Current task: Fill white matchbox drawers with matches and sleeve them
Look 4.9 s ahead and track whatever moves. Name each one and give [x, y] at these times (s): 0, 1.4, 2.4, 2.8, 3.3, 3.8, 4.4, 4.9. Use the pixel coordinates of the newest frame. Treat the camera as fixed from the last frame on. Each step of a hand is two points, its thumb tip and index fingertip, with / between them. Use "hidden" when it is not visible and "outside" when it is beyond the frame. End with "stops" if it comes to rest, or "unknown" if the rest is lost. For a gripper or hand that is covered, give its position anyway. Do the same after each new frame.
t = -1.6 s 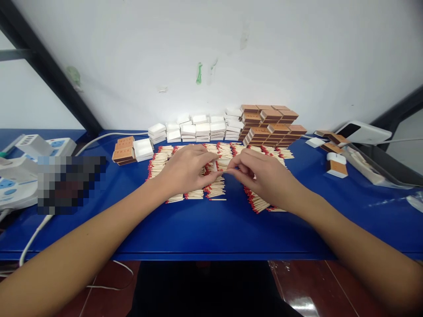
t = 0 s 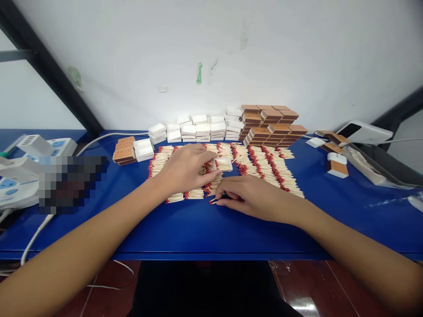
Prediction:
red-tipped matches: [215, 201] [222, 191] hidden hidden hidden hidden hidden hidden
right hand: [219, 202]/[219, 203] [226, 190]/[227, 193] [219, 195]/[221, 199] [220, 197]/[223, 201] [220, 198]/[224, 201] [223, 199]/[225, 200] [222, 198]/[222, 201] [221, 199]/[218, 198]

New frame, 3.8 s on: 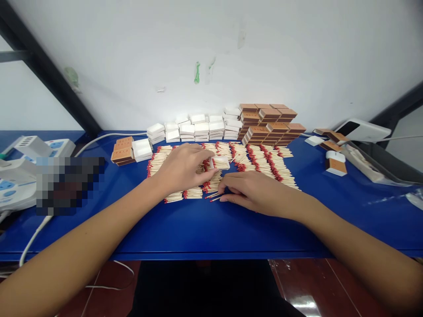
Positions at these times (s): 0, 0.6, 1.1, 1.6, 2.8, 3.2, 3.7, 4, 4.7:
red-tipped matches: [213, 197] [213, 197] [216, 198] [215, 198] [214, 199] [222, 175] [222, 168] hidden hidden
right hand: [222, 198]/[224, 199] [221, 197]/[221, 200] [220, 198]/[217, 197] [219, 197]/[218, 197] [219, 196]/[221, 200] [227, 177]/[229, 178] [227, 172]/[225, 173] [216, 195]/[212, 198] [221, 192]/[223, 195]

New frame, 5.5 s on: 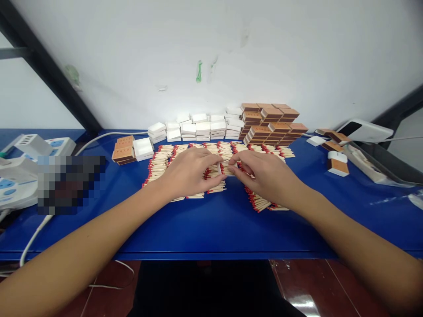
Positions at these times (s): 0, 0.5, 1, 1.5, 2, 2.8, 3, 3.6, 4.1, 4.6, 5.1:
white matchbox drawer: [227, 167] [222, 158] [222, 159] [222, 159] [223, 160] [222, 159] [223, 160] [223, 162] [226, 164] stops
red-tipped matches: hidden hidden [216, 192] [215, 194] [219, 195] [218, 195] [217, 196] [220, 183] [227, 164] [227, 165] hidden
left hand: [226, 175]/[221, 166] [216, 164]/[213, 154] [215, 165]/[213, 155] [216, 166]/[212, 157] [217, 166]/[213, 156] [217, 166]/[213, 156] [217, 166]/[213, 157] [217, 168]/[214, 158] [223, 171]/[218, 161] stops
right hand: [232, 168]/[232, 167] [223, 190]/[220, 194] [221, 192]/[223, 195] [222, 193]/[228, 195] [224, 195]/[232, 197] [228, 193]/[233, 198] [224, 195]/[227, 196] [225, 185]/[228, 188] [236, 165]/[236, 167] [235, 166]/[236, 167] [232, 168]/[232, 167]

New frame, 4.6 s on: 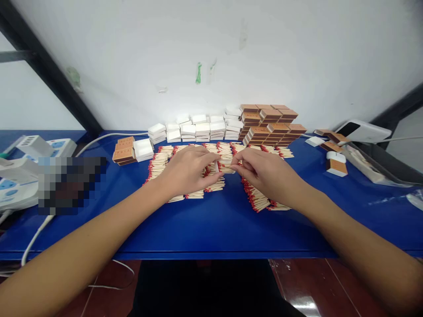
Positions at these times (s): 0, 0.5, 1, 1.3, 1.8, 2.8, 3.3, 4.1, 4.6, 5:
white matchbox drawer: [226, 166] [225, 166] [220, 159] [221, 159] [221, 160] [221, 160] [221, 161] [226, 168] [221, 159] [221, 159]
red-tipped matches: hidden hidden hidden hidden [215, 194] [218, 197] [221, 189] [228, 165] hidden hidden
left hand: [224, 173]/[219, 162] [223, 172]/[218, 163] [215, 164]/[211, 156] [216, 165]/[212, 156] [216, 165]/[212, 156] [216, 166]/[212, 157] [215, 167]/[212, 158] [223, 174]/[219, 164] [215, 164]/[211, 156] [216, 165]/[212, 156]
right hand: [234, 167]/[235, 168] [232, 169]/[231, 167] [220, 192]/[219, 194] [220, 190]/[221, 193] [221, 192]/[225, 195] [224, 196]/[227, 198] [226, 188]/[232, 191] [234, 167]/[238, 168] [219, 192]/[222, 196] [219, 192]/[222, 196]

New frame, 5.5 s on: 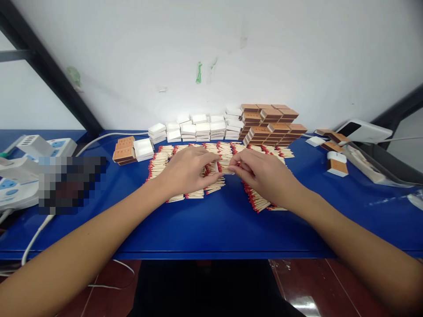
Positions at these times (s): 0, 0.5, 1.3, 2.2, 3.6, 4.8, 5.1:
white matchbox drawer: [226, 166] [224, 161] [221, 159] [228, 167] [230, 166] [221, 161] [220, 161]
red-tipped matches: hidden hidden [213, 194] [228, 166] hidden hidden hidden
left hand: [221, 173]/[218, 164] [220, 168]/[216, 157] [215, 165]/[212, 155] [224, 174]/[220, 166] [225, 173]/[224, 161] [216, 169]/[212, 161] [216, 167]/[211, 159]
right hand: [232, 167]/[233, 168] [233, 166]/[235, 167] [219, 192]/[221, 195] [234, 165]/[233, 167] [234, 158]/[238, 165] [249, 110]/[249, 113] [261, 130]/[264, 131]

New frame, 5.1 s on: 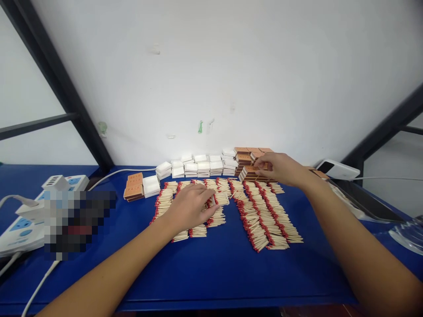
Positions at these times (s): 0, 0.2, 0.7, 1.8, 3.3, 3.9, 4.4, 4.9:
white matchbox drawer: [222, 199] [222, 199] [220, 196] [216, 188] [218, 194] hidden hidden hidden
brown matchbox sleeve: hidden hidden [253, 163] [235, 227] [229, 193] [222, 193] [135, 160] [134, 176]
left hand: [219, 205]/[214, 197] [220, 206]/[214, 198] [217, 203]/[212, 197] [211, 195]/[209, 185] [222, 201]/[220, 191] [219, 203]/[216, 191] [137, 166]/[125, 161] [132, 180]/[126, 173]
right hand: [255, 171]/[258, 171] [253, 162]/[252, 160] [250, 160]/[246, 158] [241, 242]/[232, 220] [231, 200]/[225, 187] [228, 198]/[219, 177] [233, 191]/[225, 180] [232, 188]/[227, 183]

